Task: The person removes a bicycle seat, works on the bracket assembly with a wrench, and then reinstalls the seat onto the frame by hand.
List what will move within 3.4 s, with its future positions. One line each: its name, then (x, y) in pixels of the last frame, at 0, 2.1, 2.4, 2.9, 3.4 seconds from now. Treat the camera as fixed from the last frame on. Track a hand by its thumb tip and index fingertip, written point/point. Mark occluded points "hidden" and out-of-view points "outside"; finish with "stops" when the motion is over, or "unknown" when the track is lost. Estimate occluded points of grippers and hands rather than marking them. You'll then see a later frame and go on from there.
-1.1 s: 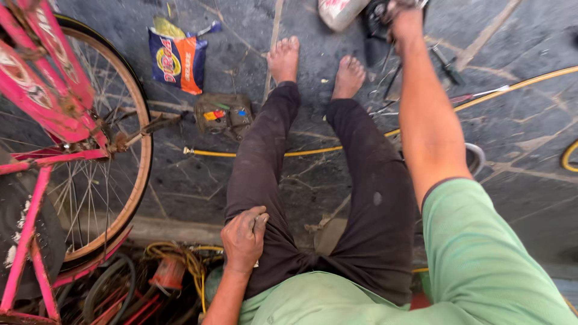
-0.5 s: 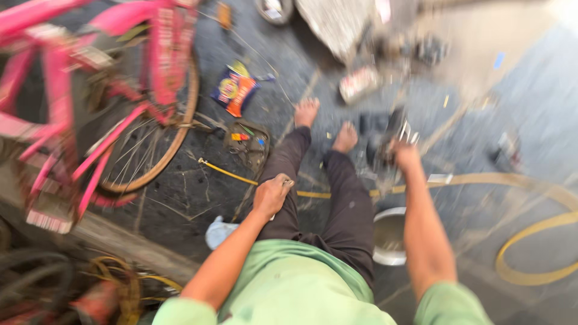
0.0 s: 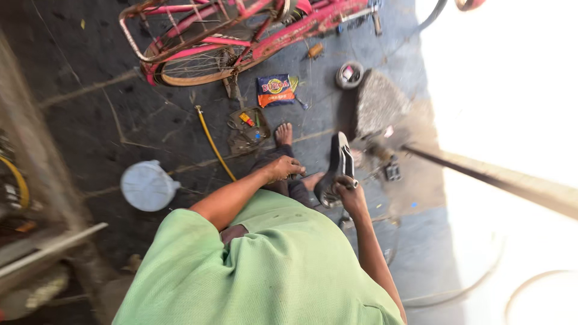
black bicycle saddle: (336, 172) outside outside outside outside
silver ring wrench: (349, 181) outside outside outside outside
right hand: (339, 185)/(337, 180) outside outside outside outside

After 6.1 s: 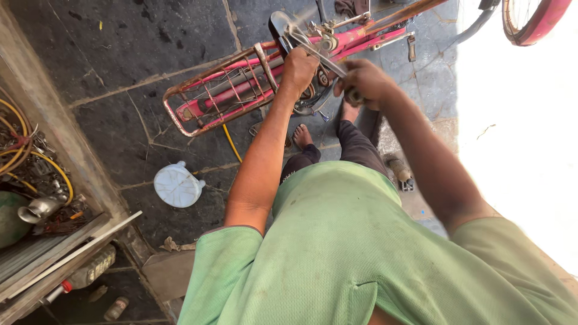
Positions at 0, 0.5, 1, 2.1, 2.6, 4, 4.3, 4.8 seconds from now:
black bicycle saddle: (305, 69) (304, 69) (304, 69) (300, 69) (300, 68) (334, 95) (317, 89) (295, 57)
silver ring wrench: (322, 60) (307, 59) (384, 35) (375, 23) hidden (370, 44) (383, 46) (330, 71)
left hand: (322, 51)/(319, 61) (318, 57)/(318, 57) (315, 61)/(320, 50) (311, 62)/(316, 57) (312, 59)/(315, 54) (335, 117)/(343, 107) (282, 89)/(282, 83) (265, 5)/(267, 18)
right hand: (345, 83)/(335, 78) (347, 62)/(340, 59) (374, 52)/(373, 48) (345, 41)/(345, 36) (357, 47)/(357, 28) (339, 96)/(349, 77) (347, 86)/(361, 67) (316, 77)/(313, 79)

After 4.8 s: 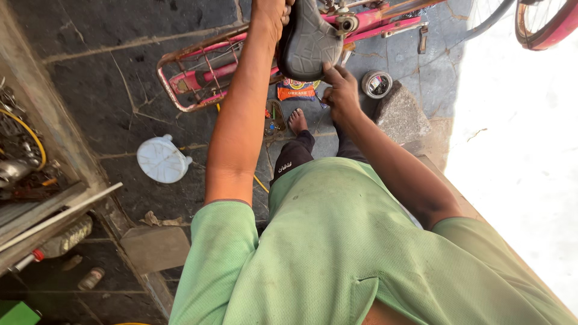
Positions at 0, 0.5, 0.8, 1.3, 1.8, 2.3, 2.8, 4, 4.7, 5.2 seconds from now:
black bicycle saddle: (310, 41) (317, 35) (322, 47) (325, 46) (328, 51) (326, 53) (324, 57) (299, 38) (323, 55) (310, 83)
silver ring wrench: (343, 61) (332, 91) (335, 103) (332, 99) (405, 23) hidden hidden (372, 34) (389, 37) (366, 63)
metal seat clamp bolt: hidden hidden hidden hidden hidden hidden hidden (326, 55) (353, 45) hidden
left hand: outside outside (310, 5)/outside (322, 11)/outside (331, 11)/(336, 5) (330, 10)/(336, 8) (330, 17)/(329, 12) (319, 26)/(334, 11) (316, 20)/(307, 9) (309, 77)/(290, 74)
right hand: (328, 65)/(325, 68) (338, 61)/(325, 73) (336, 72)/(327, 86) (334, 71)/(324, 84) (366, 48)/(370, 42) (343, 9)/(344, 11) (347, 14)/(344, 13) (333, 59)/(341, 58) (359, 47)/(358, 49) (359, 75)/(356, 74)

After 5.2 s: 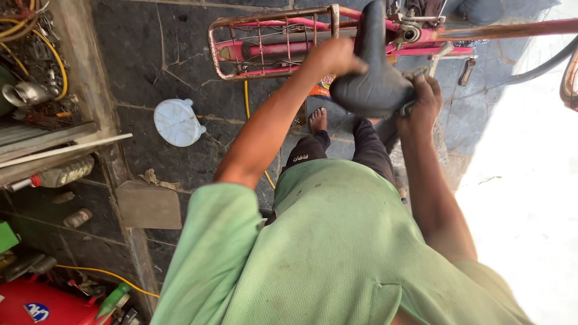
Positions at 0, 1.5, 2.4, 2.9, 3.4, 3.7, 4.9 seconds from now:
black bicycle saddle: (370, 77) (299, 32) (298, 13) stops
silver ring wrench: (432, 67) (430, 54) (435, 52) (445, 86) (390, 82) (419, 80) (406, 62)
metal seat clamp bolt: hidden (397, 50) hidden hidden hidden (390, 91) (391, 50)
small metal nut with washer: hidden hidden hidden (376, 76) (373, 88) (361, 69) hidden
left hand: (364, 70)/(344, 63) (291, 53)/(282, 50) (381, 19)/(385, 19) (372, 64)/(394, 47) (369, 83)/(381, 69) (357, 51)/(371, 45) (385, 36)/(394, 10)
right hand: (421, 78)/(417, 77) (401, 57)/(400, 59) (395, 57)/(401, 50) (417, 93)/(415, 97) (376, 94)/(387, 91) (396, 91)/(400, 86) (397, 55)/(403, 51)

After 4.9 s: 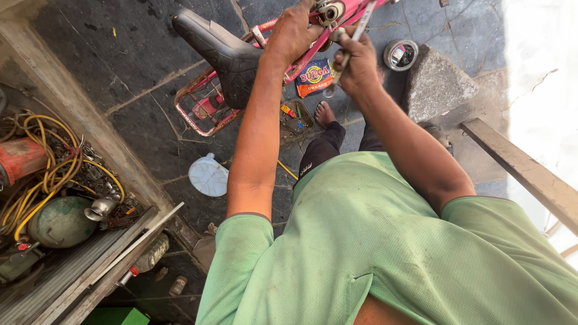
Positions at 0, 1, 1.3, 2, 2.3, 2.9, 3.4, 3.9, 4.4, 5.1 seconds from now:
silver ring wrench: (355, 38) (326, 38) (327, 45) (348, 33) (349, 36) (345, 38) (340, 39) (349, 48) (349, 45) (341, 42)
metal seat clamp bolt: (336, 34) hidden hidden (327, 30) (328, 29) (323, 34) (324, 32) (326, 29) stops
small metal nut with washer: hidden hidden hidden hidden hidden hidden hidden (335, 58) (333, 43) hidden
left hand: (322, 27)/(319, 1) (307, 50)/(305, 34) (309, 52)/(304, 41) (311, 21)/outside (319, 33)/outside (313, 39)/outside (333, 30)/outside (321, 25)/outside (322, 26)/outside (321, 34)/outside
right hand: (343, 36)/(347, 29) (310, 41)/(305, 42) (309, 47)/(307, 49) (330, 34)/(331, 37) (336, 33)/(333, 35) (337, 24)/(333, 35) (334, 27)/(329, 39) (337, 53)/(335, 46) (336, 44)/(335, 38) (329, 33)/(330, 34)

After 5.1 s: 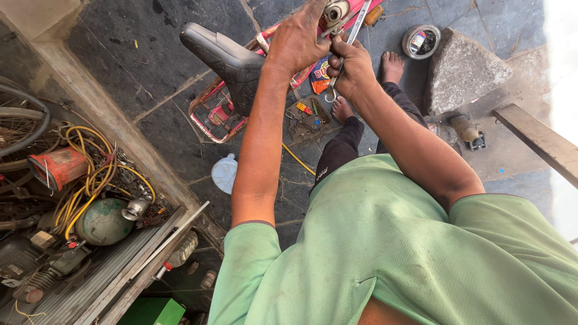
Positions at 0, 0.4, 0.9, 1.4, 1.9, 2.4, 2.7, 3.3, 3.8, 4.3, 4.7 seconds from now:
silver ring wrench: (350, 43) (361, 32) (346, 21) (361, 37) (350, 29) (354, 32) (348, 35) (355, 37) (352, 33) (361, 32) (356, 36)
small metal nut with washer: hidden hidden hidden (346, 40) (336, 33) (334, 34) hidden hidden hidden hidden hidden
left hand: (328, 38)/outside (338, 32)/outside (333, 31)/outside (333, 29)/outside (330, 31)/outside (327, 32)/outside (322, 33)/outside (323, 31)/outside (322, 32)/outside (320, 24)/outside outside/(322, 2)
right hand: (337, 35)/(338, 36) (346, 30)/(346, 30) (329, 36)/(321, 31) (344, 43)/(345, 34) (332, 34)/(338, 27) (334, 32)/(340, 29) (347, 24)/(336, 31) (339, 34)/(340, 32) (345, 32)/(337, 34) (343, 30)/(337, 33) (333, 36)/(336, 32)

